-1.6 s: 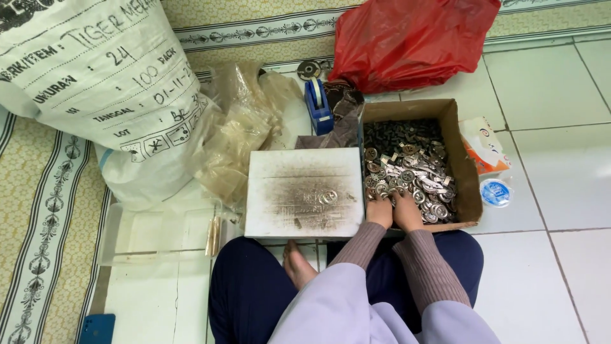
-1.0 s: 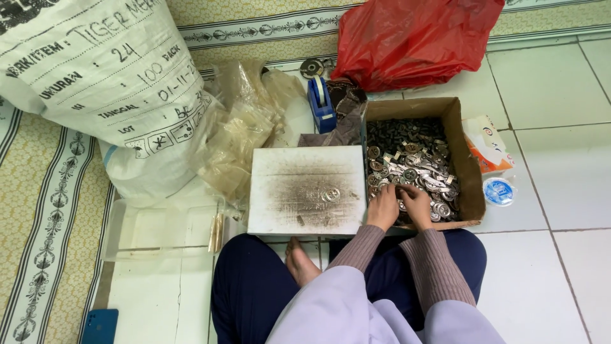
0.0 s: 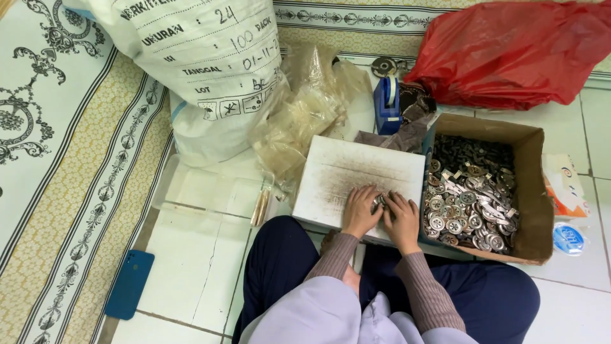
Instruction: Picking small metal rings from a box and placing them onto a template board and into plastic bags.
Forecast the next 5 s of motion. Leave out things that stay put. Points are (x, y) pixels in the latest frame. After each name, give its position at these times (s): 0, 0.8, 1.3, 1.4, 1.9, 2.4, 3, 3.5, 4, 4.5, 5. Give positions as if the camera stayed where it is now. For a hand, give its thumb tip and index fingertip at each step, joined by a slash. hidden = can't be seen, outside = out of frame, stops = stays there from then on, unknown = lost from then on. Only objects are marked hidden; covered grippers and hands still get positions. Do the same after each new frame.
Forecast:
round silver metal ring: hidden hidden hidden hidden hidden (454, 211) (446, 200) (387, 197) stops
left hand: (381, 206)/(380, 194) (381, 197)/(379, 187) (461, 217)/(467, 199) (445, 222)/(445, 208) (435, 221)/(433, 213) (444, 216)/(441, 209) (412, 193)/(413, 179) (384, 211)/(380, 192) (381, 205)/(378, 190) (397, 193)/(394, 176) (432, 220)/(433, 207)
right hand: (386, 207)/(383, 197) (403, 206)/(413, 190) (450, 212)/(457, 203) (444, 224)/(447, 213) (447, 225)/(447, 217) (460, 213)/(464, 207) (451, 202)/(449, 195) (392, 199)/(393, 190) (384, 209)/(384, 193) (418, 201)/(427, 186) (441, 213)/(446, 204)

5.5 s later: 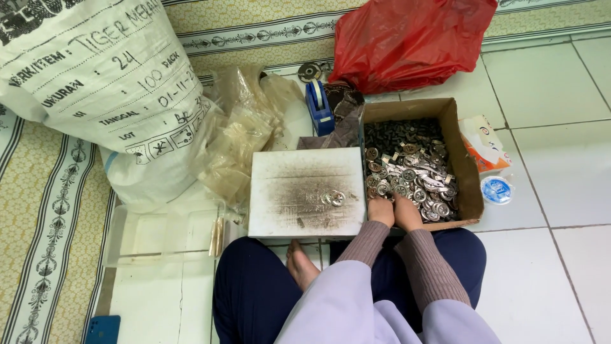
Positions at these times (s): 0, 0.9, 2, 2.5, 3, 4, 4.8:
round silver metal ring: hidden (371, 192) (333, 198) (331, 199) (330, 198) (318, 194) (312, 195)
left hand: (385, 209)/(384, 212) (328, 197)/(318, 184) (326, 208)/(318, 189) (333, 212)/(326, 186) (332, 207)/(324, 188) (321, 200)/(311, 188) (386, 206)/(384, 188)
right hand: (393, 197)/(391, 191) (366, 186)/(359, 179) (341, 210)/(339, 188) (339, 207)/(337, 189) (347, 208)/(338, 190) (337, 211)/(329, 196) (391, 204)/(397, 189)

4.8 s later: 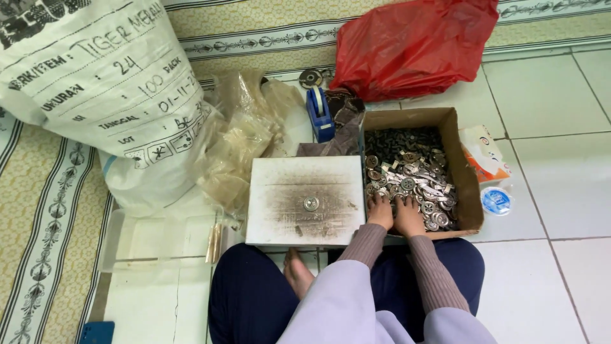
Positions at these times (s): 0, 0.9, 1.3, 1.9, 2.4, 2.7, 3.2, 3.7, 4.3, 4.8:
round silver metal ring: hidden hidden hidden (399, 190) (395, 192) (356, 196) (337, 202) stops
left hand: (385, 214)/(383, 195) (393, 198)/(388, 195) (395, 194)/(393, 190) (395, 188)/(394, 189) (395, 190)/(391, 193) (353, 196)/(348, 198) (335, 207)/(332, 200) (343, 205)/(343, 197) (382, 212)/(385, 204) (394, 190)/(394, 187)
right hand: (389, 212)/(396, 197) (402, 193)/(402, 187) (404, 195)/(405, 193) (403, 191)/(405, 186) (399, 190)/(397, 185) (360, 196)/(363, 190) (342, 204)/(343, 195) (376, 188)/(374, 182) (379, 211)/(386, 199) (397, 189)/(400, 188)

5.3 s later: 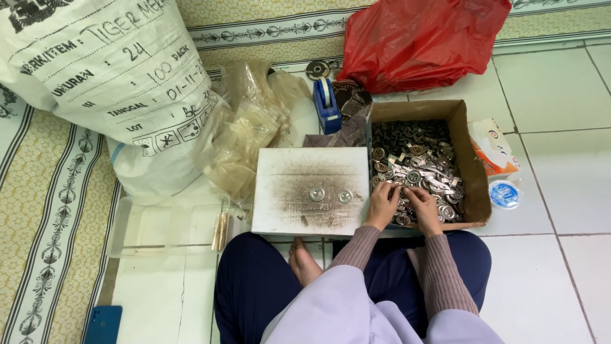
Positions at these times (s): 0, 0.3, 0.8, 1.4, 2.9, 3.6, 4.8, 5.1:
round silver metal ring: (402, 189) (390, 192) (342, 197) (345, 198) (345, 198) (345, 198) hidden hidden
round silver metal ring: hidden hidden hidden hidden (401, 191) (403, 193) (338, 199) (338, 200)
left hand: (400, 188)/(398, 189) (355, 194)/(356, 187) (341, 208)/(337, 193) (346, 203)/(344, 192) (396, 196)/(397, 191) (404, 201)/(402, 187) (346, 210)/(339, 190) (345, 209)/(339, 191)
right hand: (404, 188)/(402, 188) (390, 190)/(388, 188) (347, 206)/(342, 199) (359, 197)/(361, 180) (405, 195)/(405, 184) (407, 189)/(408, 184) (352, 203)/(344, 189) (354, 203)/(343, 191)

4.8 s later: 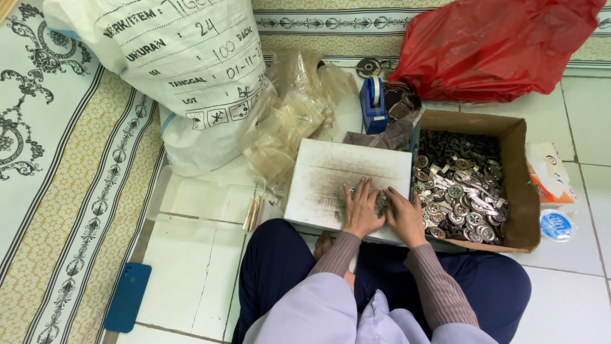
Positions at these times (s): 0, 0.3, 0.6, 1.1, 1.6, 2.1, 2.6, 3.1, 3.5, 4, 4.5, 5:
round silver metal ring: hidden hidden hidden hidden hidden (439, 201) (444, 203) (382, 195) stops
left hand: (382, 213)/(379, 191) (382, 212)/(379, 193) (397, 206)/(399, 190) (430, 216)/(431, 202) (431, 212)/(433, 205) (441, 204)/(440, 197) (430, 200)/(432, 191) (381, 209)/(376, 190) (379, 208)/(376, 191) (425, 205)/(427, 192) (425, 222)/(421, 216) (428, 220)/(427, 213)
right hand: (390, 207)/(384, 191) (392, 207)/(382, 193) (430, 195)/(432, 182) (420, 215)/(428, 203) (422, 215)/(427, 208) (446, 198)/(447, 196) (449, 200)/(457, 192) (387, 196)/(385, 187) (383, 197)/(382, 187) (446, 191)/(447, 185) (435, 210)/(438, 205) (438, 206)/(440, 202)

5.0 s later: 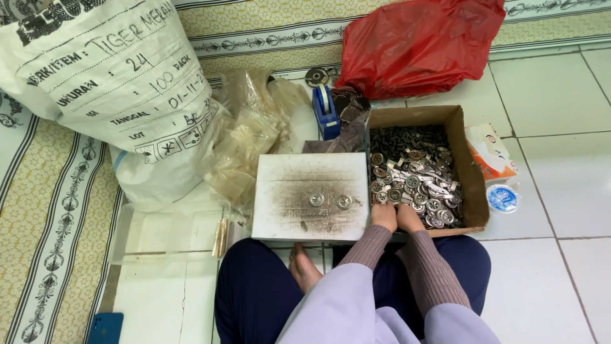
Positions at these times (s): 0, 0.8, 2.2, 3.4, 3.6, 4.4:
round silver metal ring: hidden (397, 200) (339, 201) (343, 199) stops
left hand: (389, 215)/(388, 208) (388, 210)/(391, 198) (332, 215)/(325, 188) (300, 204)/(292, 189) (251, 197)/(240, 187) (229, 198)/(226, 192)
right hand: (392, 200)/(395, 196) (392, 197)/(394, 194) (340, 211)/(335, 192) (320, 202)/(319, 186) (281, 201)/(277, 189) (241, 191)/(238, 183)

